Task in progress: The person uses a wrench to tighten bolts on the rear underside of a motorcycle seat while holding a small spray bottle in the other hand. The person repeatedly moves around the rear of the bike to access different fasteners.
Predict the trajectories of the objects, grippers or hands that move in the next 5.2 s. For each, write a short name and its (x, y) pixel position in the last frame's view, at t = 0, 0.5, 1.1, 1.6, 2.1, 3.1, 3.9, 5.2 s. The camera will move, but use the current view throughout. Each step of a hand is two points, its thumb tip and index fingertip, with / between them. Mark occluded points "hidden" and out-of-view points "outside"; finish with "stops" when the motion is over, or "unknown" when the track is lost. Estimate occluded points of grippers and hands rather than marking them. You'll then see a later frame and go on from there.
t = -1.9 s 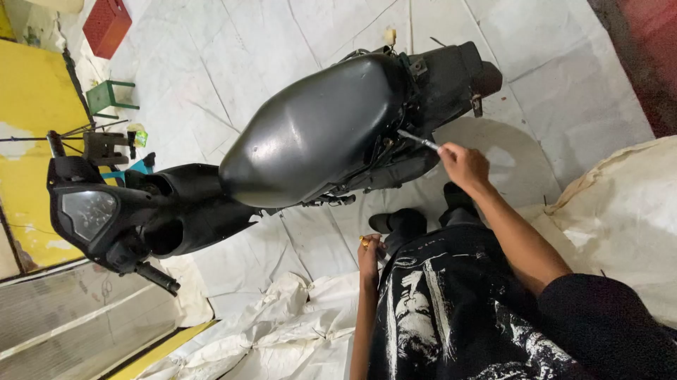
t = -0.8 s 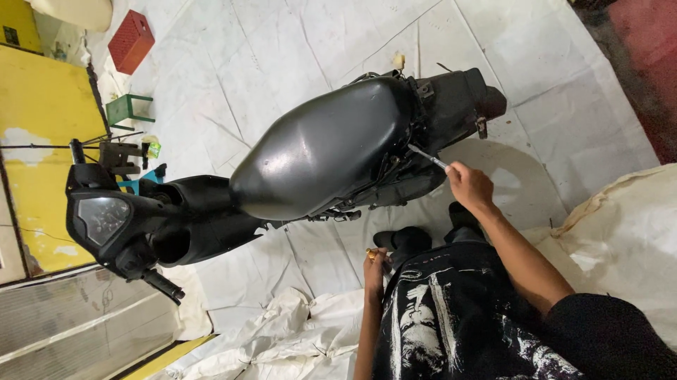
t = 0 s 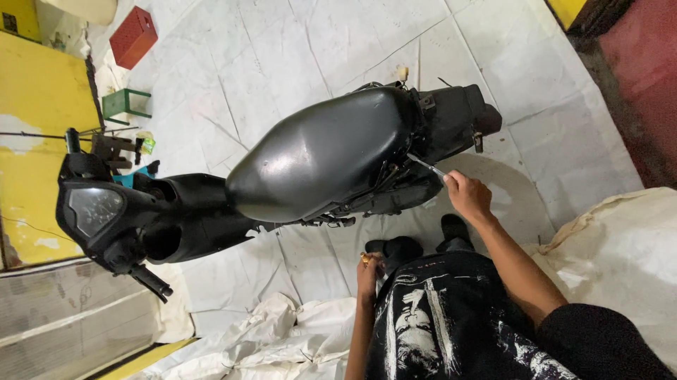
slim gray hand tool (wrench or brush): (427, 166) (429, 172) (434, 164) (432, 172) (422, 174) (408, 181) (413, 179) (412, 186)
small clear spray bottle with gold cap: (366, 261) (362, 251) (360, 236) (341, 232) (325, 239) (312, 169) (325, 165) (319, 164)
left hand: (377, 256)/(379, 254) (371, 247)/(375, 246) (368, 233)/(370, 236) (351, 229)/(350, 232) (335, 239)/(336, 240) (330, 169)/(327, 157) (339, 162)/(327, 139) (331, 161)/(320, 142)
right hand: (445, 177)/(447, 182) (445, 186)/(447, 187) (446, 186)/(444, 186) (441, 191)/(440, 193) (428, 195)/(426, 191) (412, 201)/(410, 189) (420, 199)/(416, 189) (411, 194)/(408, 193)

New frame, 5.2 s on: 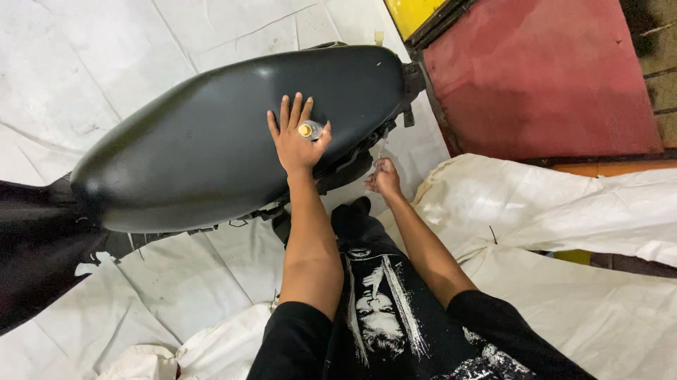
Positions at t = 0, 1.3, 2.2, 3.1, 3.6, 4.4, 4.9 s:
slim gray hand tool (wrench or brush): (380, 156) (359, 157) (360, 151) (374, 149) (373, 152) (393, 141) (394, 140)
small clear spray bottle with gold cap: (310, 130) (300, 133) (297, 134) (299, 132) (299, 127) (302, 133) (315, 182)
left hand: (331, 125)/(312, 100) (323, 130)/(310, 99) (322, 128)/(308, 98) (322, 126)/(309, 98) (323, 124)/(309, 96) (331, 130)/(312, 100) (336, 173)/(309, 157)
right hand: (381, 164)/(374, 164) (359, 161)/(356, 157) (358, 153)/(359, 154) (374, 157)/(367, 157) (375, 166)/(368, 163) (408, 155)/(399, 152) (412, 154)/(404, 151)

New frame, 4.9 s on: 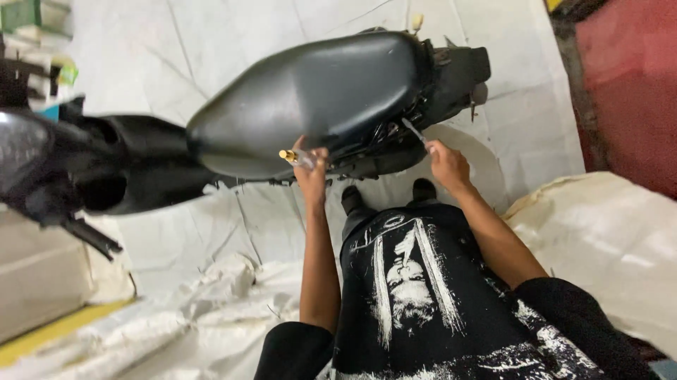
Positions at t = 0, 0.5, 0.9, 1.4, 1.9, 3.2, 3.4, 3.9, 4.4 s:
slim gray hand tool (wrench or brush): (417, 134) (418, 135) (418, 131) (401, 154) (396, 139) (380, 158) (368, 167) (373, 166) (371, 161)
small clear spray bottle with gold cap: (300, 158) (349, 220) (356, 219) (355, 218) (347, 219) (262, 242) (256, 248) (259, 254) (272, 252)
left hand: (322, 155)/(301, 136) (335, 206)/(341, 208) (322, 207)/(357, 204) (336, 194)/(356, 207) (328, 198)/(346, 214) (275, 240)/(273, 242) (268, 246)/(266, 246) (272, 254)/(268, 255) (282, 255)/(274, 244)
right hand: (434, 152)/(428, 148) (436, 149)/(429, 147) (436, 147)/(427, 146) (421, 167)/(411, 167) (410, 154)/(405, 154) (381, 176)/(381, 175) (373, 183)/(372, 181) (379, 184)/(378, 184) (370, 181)/(369, 178)

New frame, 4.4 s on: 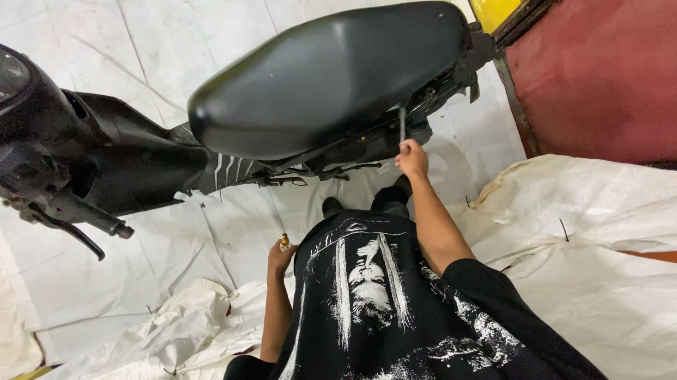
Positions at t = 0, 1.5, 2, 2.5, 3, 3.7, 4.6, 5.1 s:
slim gray hand tool (wrench or brush): (403, 128) (388, 133) (378, 142) (380, 141) (368, 142) (382, 137) stops
small clear spray bottle with gold cap: (285, 245) (290, 252) (289, 253) (292, 253) (294, 256) (295, 250) (301, 233) (290, 251)
left hand: (301, 244)/(283, 239) (304, 251)/(295, 250) (303, 254)/(293, 248) (304, 255)/(298, 249) (304, 258)/(299, 252) (306, 253)/(300, 247) (313, 235)/(306, 230) (302, 252)/(294, 248)
right hand: (403, 147)/(399, 146) (394, 148)/(391, 151) (388, 157)/(387, 158) (389, 156)/(387, 157) (382, 150)/(382, 152) (398, 141)/(399, 141) (397, 150)/(397, 152) (398, 142)/(397, 144)

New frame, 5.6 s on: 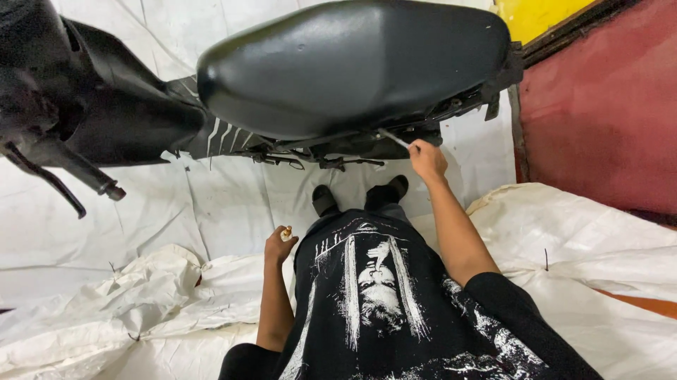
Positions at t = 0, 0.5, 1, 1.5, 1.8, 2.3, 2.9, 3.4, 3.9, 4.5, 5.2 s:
slim gray hand tool (wrench or brush): (397, 140) (393, 143) (394, 143) (393, 144) (399, 137) (397, 135) (400, 132) (396, 131) (416, 132) (449, 126) (475, 116)
small clear spray bottle with gold cap: (286, 234) (285, 235) (286, 236) (287, 238) (287, 239) (289, 241) (283, 238) (281, 236) (288, 235) (330, 198) (418, 152)
left hand: (298, 237)/(289, 231) (297, 238)/(289, 232) (298, 239)/(290, 233) (299, 240)/(291, 234) (299, 243)/(291, 236) (300, 244)/(293, 238) (295, 242)/(288, 236) (294, 240)/(286, 233) (301, 238)/(291, 232) (345, 200)/(336, 196) (433, 161)/(423, 156)
right hand: (411, 147)/(410, 147) (408, 153)/(405, 154) (410, 154)/(407, 155) (406, 154)/(405, 155) (415, 147)/(413, 148) (413, 144)/(414, 145) (414, 142)/(413, 143) (409, 139)/(408, 139) (432, 142)/(430, 144) (464, 141)/(457, 144) (491, 128)/(484, 130)

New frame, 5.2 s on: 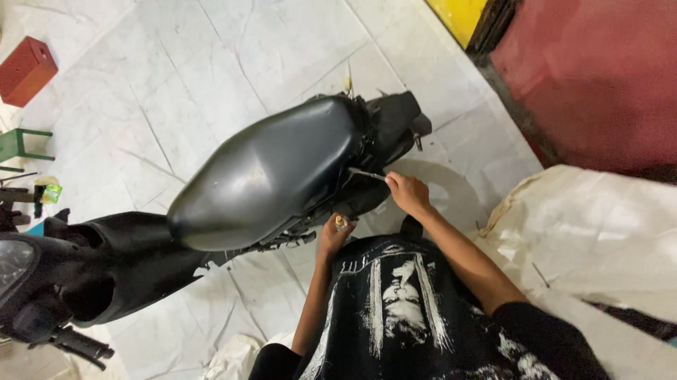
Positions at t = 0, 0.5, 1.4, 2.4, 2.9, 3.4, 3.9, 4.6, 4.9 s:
slim gray hand tool (wrench or brush): (370, 175) (384, 155) (372, 89) (369, 88) (359, 85) (323, 75) (317, 83) (307, 80) (296, 92)
small clear spray bottle with gold cap: (340, 223) (339, 186) (337, 160) (396, 120) (389, 115) (373, 90) (354, 77) (334, 85) (332, 78)
left hand: (356, 226)/(349, 222) (358, 185)/(350, 187) (347, 150)/(342, 160) (393, 102)/(395, 111) (387, 94)/(389, 106) (359, 81)/(364, 84) (339, 68)/(349, 71) (315, 84)/(341, 78) (314, 83)/(339, 71)
right hand: (388, 180)/(388, 182) (404, 159)/(403, 162) (381, 72)/(384, 76) (370, 64)/(372, 69) (359, 63)/(362, 67) (316, 57)/(322, 59) (311, 65)/(316, 66) (301, 66)/(307, 68) (295, 75)/(302, 76)

